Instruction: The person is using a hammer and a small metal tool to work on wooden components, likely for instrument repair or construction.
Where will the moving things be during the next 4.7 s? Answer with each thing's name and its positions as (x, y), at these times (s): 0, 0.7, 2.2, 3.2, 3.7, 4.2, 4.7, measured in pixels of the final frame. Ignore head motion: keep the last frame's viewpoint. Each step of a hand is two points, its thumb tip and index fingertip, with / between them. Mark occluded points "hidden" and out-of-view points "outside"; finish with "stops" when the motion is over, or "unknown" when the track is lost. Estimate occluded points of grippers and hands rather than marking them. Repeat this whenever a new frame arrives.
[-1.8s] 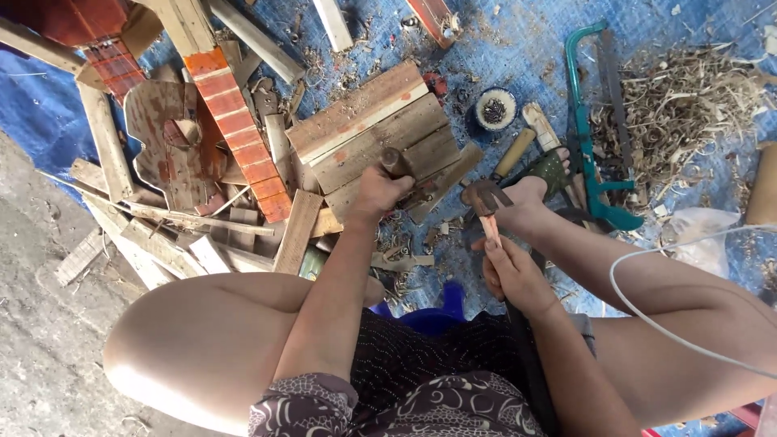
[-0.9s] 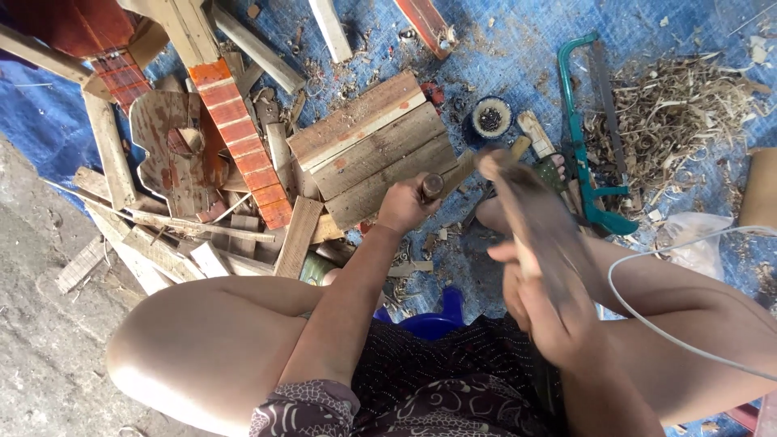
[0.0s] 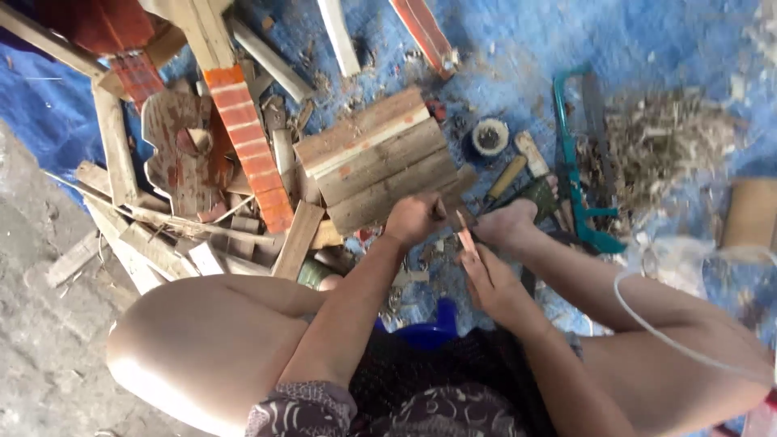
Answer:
claw hammer: (467, 242) (486, 228) (477, 233) (477, 244) (474, 249) (508, 234) (496, 235)
metal chisel: (436, 211) (424, 192) (434, 195) (440, 215) (440, 214) (445, 201) (445, 198)
left hand: (448, 217)/(441, 207) (437, 211)/(429, 198) (443, 211)/(436, 196) (441, 229)/(440, 217) (447, 222)/(446, 213) (449, 217)/(443, 200) (446, 217)/(445, 188)
right hand: (469, 252)/(460, 258) (489, 240)/(466, 249) (468, 246)/(465, 252) (480, 253)/(461, 264) (480, 255)/(456, 267) (512, 246)/(485, 255) (497, 249)/(474, 254)

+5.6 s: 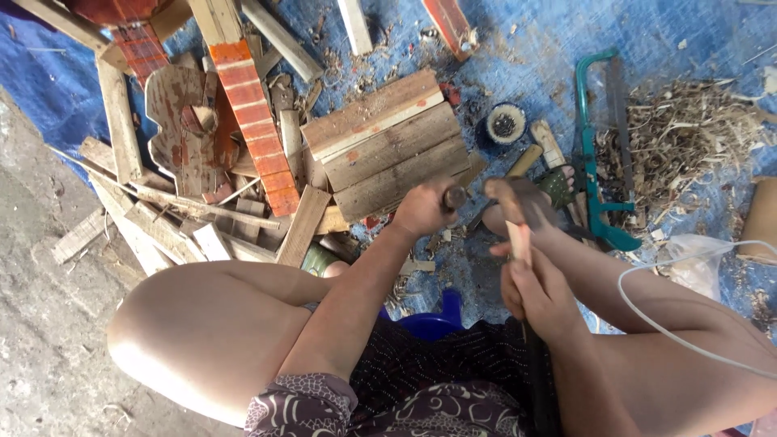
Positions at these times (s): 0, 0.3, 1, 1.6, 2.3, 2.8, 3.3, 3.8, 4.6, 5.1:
claw hammer: (520, 237) (497, 241) (477, 249) (463, 251) (468, 242) (479, 244) (467, 248) (481, 255) (498, 252) (499, 251)
metal chisel: (453, 199) (461, 204) (451, 211) hidden hidden hidden hidden hidden (458, 211) (454, 215)
left hand: (452, 215)/(452, 193) (458, 220)/(461, 206) (451, 230)/(457, 206) unknown
right hand: (516, 257)/(491, 253) (495, 279)/(480, 260) (472, 273)/(462, 280) (456, 269)/(456, 287) (469, 261)/(458, 272) (479, 261)/(463, 270) (471, 268)/(452, 260) (472, 274)/(458, 264) (493, 273)/(486, 299) (519, 243)/(497, 254)

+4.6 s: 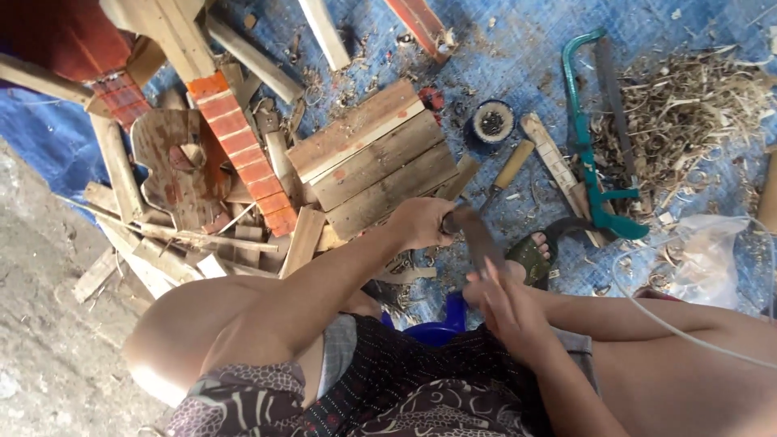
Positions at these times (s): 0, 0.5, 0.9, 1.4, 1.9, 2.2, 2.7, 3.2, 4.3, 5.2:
claw hammer: (490, 267) (492, 263) (504, 241) (463, 242) (464, 244) (475, 282) (465, 242) (463, 243) (490, 262) (487, 271)
metal chisel: (450, 222) (447, 227) (440, 221) (430, 212) (415, 198) (472, 247) (453, 221) (456, 222) (451, 223) (454, 231)
left hand: (451, 235)/(457, 222) (448, 236)/(450, 224) (446, 230)/(453, 215) (440, 228)/(442, 214) (431, 212)/(421, 201) (476, 260)/(485, 241) (456, 231)/(466, 208) (457, 233)/(467, 211) (454, 237)/(462, 229) (455, 236)/(463, 230)
right hand: (486, 289)/(482, 315) (512, 255)/(491, 266) (490, 266)/(485, 261) (458, 248)/(444, 262) (459, 246)/(446, 262) (457, 249)/(455, 264) (460, 246)/(447, 261) (459, 246)/(446, 262) (489, 287)/(480, 255) (510, 294)/(493, 317)

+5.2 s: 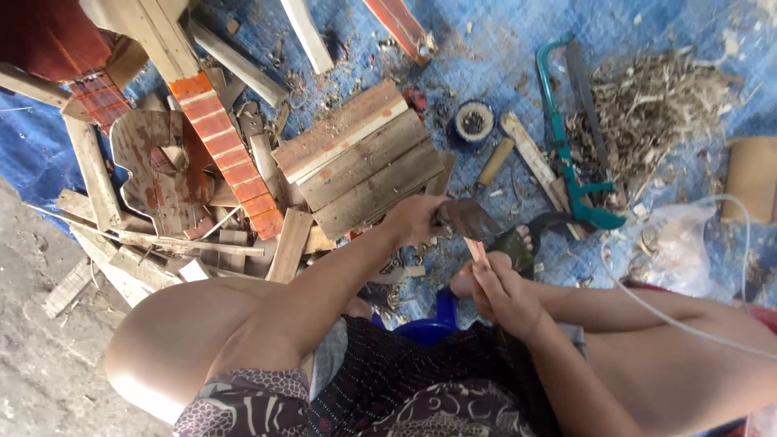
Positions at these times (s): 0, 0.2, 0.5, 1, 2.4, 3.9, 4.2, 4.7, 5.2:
claw hammer: (476, 249) (490, 245) (498, 238) (492, 237) (525, 282) (532, 301) (472, 260) (502, 247) (506, 246)
metal chisel: (442, 216) (443, 206) (444, 193) (438, 196) (443, 208) (446, 211) (441, 214) (436, 198) (467, 196)
left hand: (444, 221)/(451, 215) (442, 221)/(444, 209) (443, 209)/(446, 193) (443, 217)/(445, 189) (440, 225)/(455, 204) (435, 222)/(457, 208) (452, 229)/(459, 196) (444, 210)/(445, 192) (469, 212)/(464, 186)
right hand: (499, 269)/(483, 293) (502, 264)/(476, 272) (500, 253)/(476, 260) (494, 253)/(473, 258) (500, 293)/(506, 319) (537, 334)/(500, 333) (488, 279)/(461, 290) (507, 262)/(480, 268) (513, 263)/(486, 264)

